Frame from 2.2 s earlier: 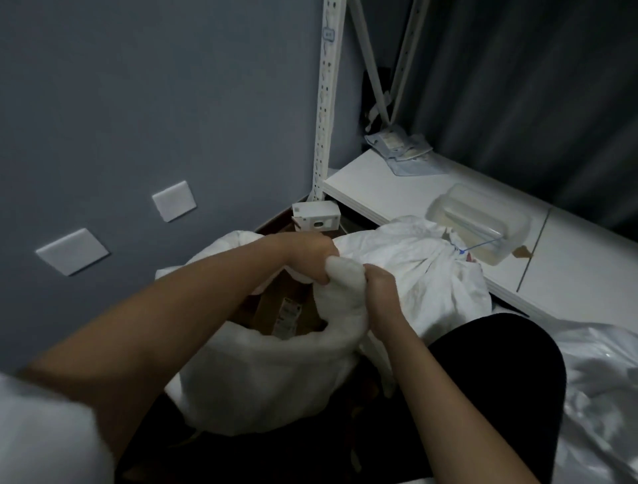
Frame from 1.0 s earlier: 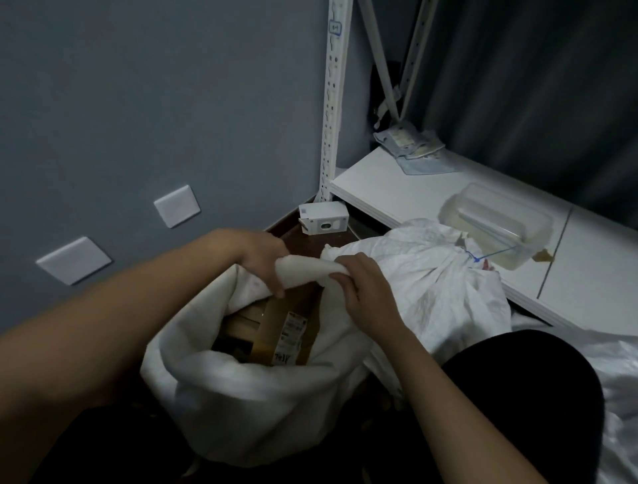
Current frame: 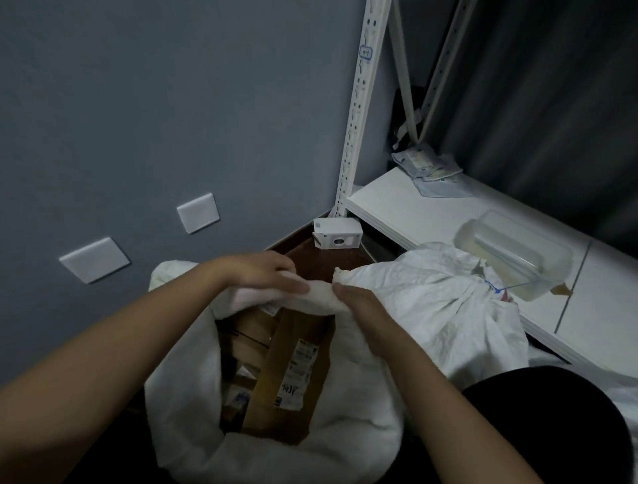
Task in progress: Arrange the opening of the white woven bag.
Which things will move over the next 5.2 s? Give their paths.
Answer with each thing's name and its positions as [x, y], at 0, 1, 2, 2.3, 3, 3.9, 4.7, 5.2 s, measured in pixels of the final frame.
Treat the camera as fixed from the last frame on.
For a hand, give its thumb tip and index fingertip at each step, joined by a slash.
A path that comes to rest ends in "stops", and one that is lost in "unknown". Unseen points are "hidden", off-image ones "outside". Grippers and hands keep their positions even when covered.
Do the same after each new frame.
white woven bag with rolled rim: [274, 379] [251, 368] [241, 372] [234, 390] [244, 388] [252, 380] [248, 362] [247, 365]
left hand: [305, 293]/[283, 287] [256, 277]/[247, 276] [200, 301]/[186, 299] [176, 324]/[160, 293] [222, 307]/[217, 289] [239, 259]/[245, 264] [312, 271]/[327, 253] [323, 255]/[315, 249]
right hand: [331, 285]/[324, 292] [292, 267]/[290, 279] [251, 250]/[247, 249] [258, 256]/[252, 258] [244, 286]/[246, 293] [291, 297]/[297, 302] [328, 286]/[313, 290] [336, 303]/[333, 300]

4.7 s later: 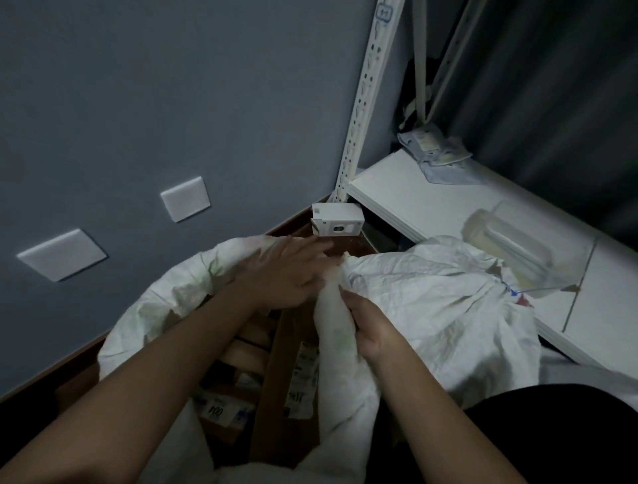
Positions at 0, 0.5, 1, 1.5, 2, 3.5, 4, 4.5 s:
white woven bag with rolled rim: [249, 379] [247, 383] [243, 392] [246, 396] [246, 387] [231, 375] [236, 375] [231, 381]
left hand: [321, 274]/[337, 253] [334, 256]/[323, 247] [346, 302]/[330, 292] [346, 320]/[331, 312] [339, 347]/[335, 343] [252, 333]/[251, 310] [271, 356]/[273, 344] [213, 380]/[174, 378]
right hand: [338, 290]/[321, 295] [347, 310]/[343, 306] [350, 344]/[336, 332] [356, 350]/[344, 358] [345, 352]/[351, 345] [276, 334]/[282, 339] [302, 351]/[284, 332] [271, 353]/[270, 344]

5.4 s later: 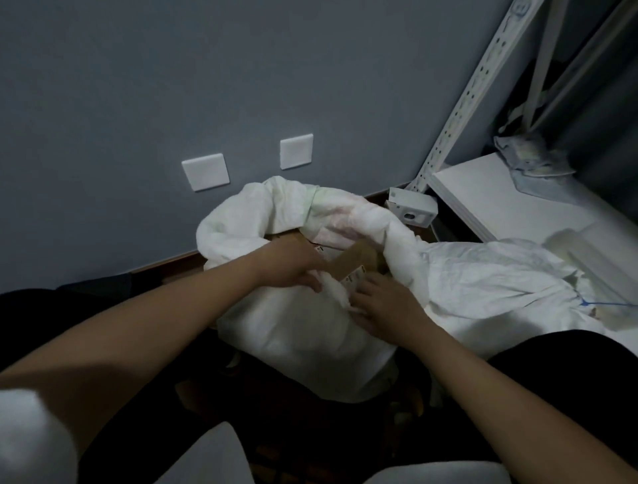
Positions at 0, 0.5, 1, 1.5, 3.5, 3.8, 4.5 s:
white woven bag with rolled rim: [314, 289] [312, 286] [313, 289] [313, 282] [290, 289] [288, 286] [293, 277]
left hand: [324, 281]/[329, 268] [281, 267]/[237, 250] [286, 260]/[288, 250] [267, 256]/[282, 263] [243, 217]/[243, 219] [251, 215]/[247, 214] [263, 195]/[255, 202]
right hand: [346, 313]/[354, 304] [333, 275]/[328, 254] [295, 277]/[307, 263] [275, 259]/[287, 256] [253, 232]/[249, 222] [258, 225]/[264, 227] [284, 212]/[291, 222]

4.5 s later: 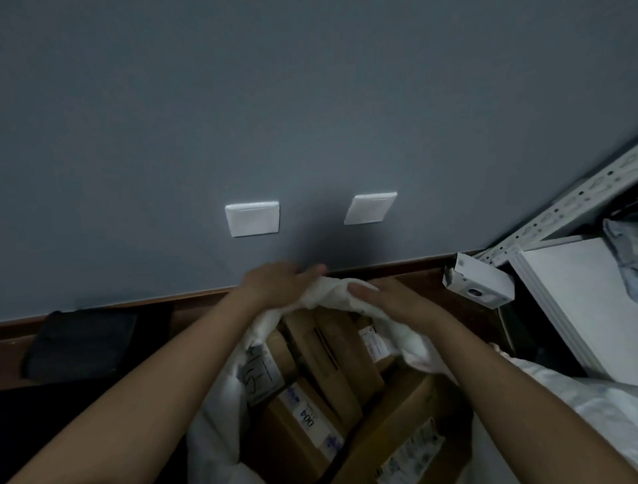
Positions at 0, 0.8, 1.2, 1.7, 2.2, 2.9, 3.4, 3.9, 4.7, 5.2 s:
white woven bag with rolled rim: [339, 399] [338, 397] [335, 390] [331, 382] [325, 380] [324, 376] [334, 356] [341, 357] [331, 373] [332, 382]
left hand: [319, 268]/[305, 266] [401, 296]/[389, 288] [447, 324]/[435, 307] [445, 285]/[430, 281] [488, 337]/[468, 321] [486, 428]/[480, 430] [496, 401]/[493, 397] [487, 438]/[489, 427] outside [331, 464]/[346, 442]
right hand: [344, 299]/[349, 310] [437, 301]/[425, 300] [442, 312]/[427, 322] [489, 348]/[479, 337] [499, 382]/[490, 370] [492, 419]/[494, 414] [482, 438]/[469, 425] [474, 450]/[471, 452] outside/[402, 455] outside

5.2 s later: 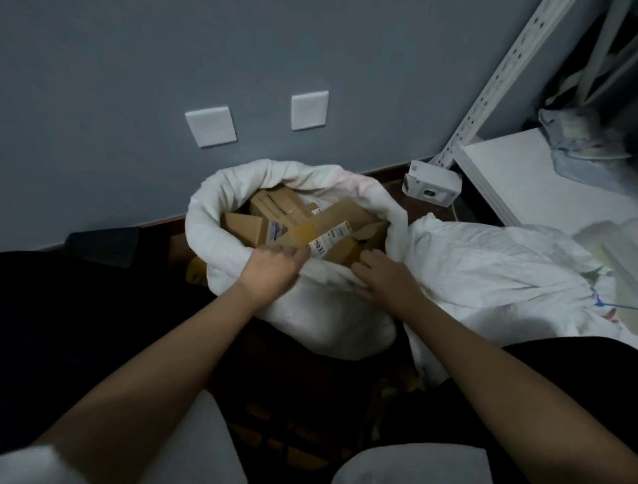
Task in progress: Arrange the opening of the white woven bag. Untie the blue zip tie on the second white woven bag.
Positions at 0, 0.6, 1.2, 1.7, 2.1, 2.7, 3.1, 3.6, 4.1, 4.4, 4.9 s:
white woven bag with rolled rim: [299, 257] [272, 255] [265, 262] [282, 284] [326, 222] [399, 194] [598, 167] stops
white woven bag with red print: [503, 284] [503, 284] [503, 284] [503, 284] [503, 284] [526, 274] [522, 312] [523, 295] [550, 294] [565, 305] [542, 307]
blue zip tie: [605, 304] [605, 304] [605, 304] [605, 304] [605, 304] [605, 304] [605, 304] [605, 304] outside outside [599, 264]
left hand: [285, 276]/[294, 261] [305, 280]/[304, 271] [279, 291]/[285, 280] [272, 292]/[251, 266] [309, 288]/[311, 257] [386, 250]/[377, 233] [497, 276]/[485, 256] [548, 271]/[571, 234] [616, 253]/[619, 252] outside [610, 257]/[582, 256]
right hand: [352, 285]/[359, 275] [313, 291]/[313, 272] [287, 289]/[306, 280] [335, 370]/[328, 335] [392, 303]/[384, 288] [446, 255]/[457, 240] [562, 306]/[578, 292] [587, 293]/[592, 277] outside outside [601, 271]/[603, 263]

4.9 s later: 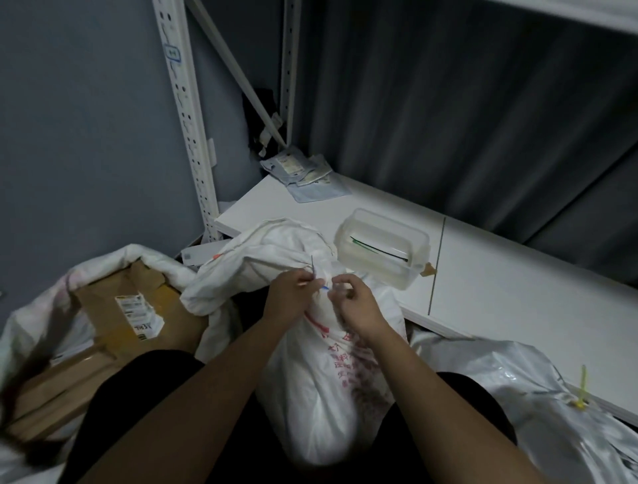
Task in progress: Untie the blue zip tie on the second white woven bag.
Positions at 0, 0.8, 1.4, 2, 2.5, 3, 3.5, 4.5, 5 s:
white woven bag with red print: [319, 344] [309, 333] [312, 339] [309, 343] [308, 345] stops
blue zip tie: [325, 287] [304, 296] [305, 310] [296, 316] [296, 320] [297, 319] [297, 323] [298, 325] [302, 325]
left hand: [325, 280]/[315, 286] [305, 293]/[302, 309] [308, 309]/[309, 319] [299, 319]/[293, 334] [303, 322]/[300, 332] [299, 322]/[296, 323] [298, 325]/[297, 326] [300, 322]/[297, 326] [297, 320]/[293, 325]
right hand: [332, 290]/[329, 283] [314, 303]/[313, 301] [318, 314]/[316, 317] [308, 321]/[307, 327] [306, 324]/[303, 330] [305, 320]/[305, 330] [305, 321]/[305, 333] stops

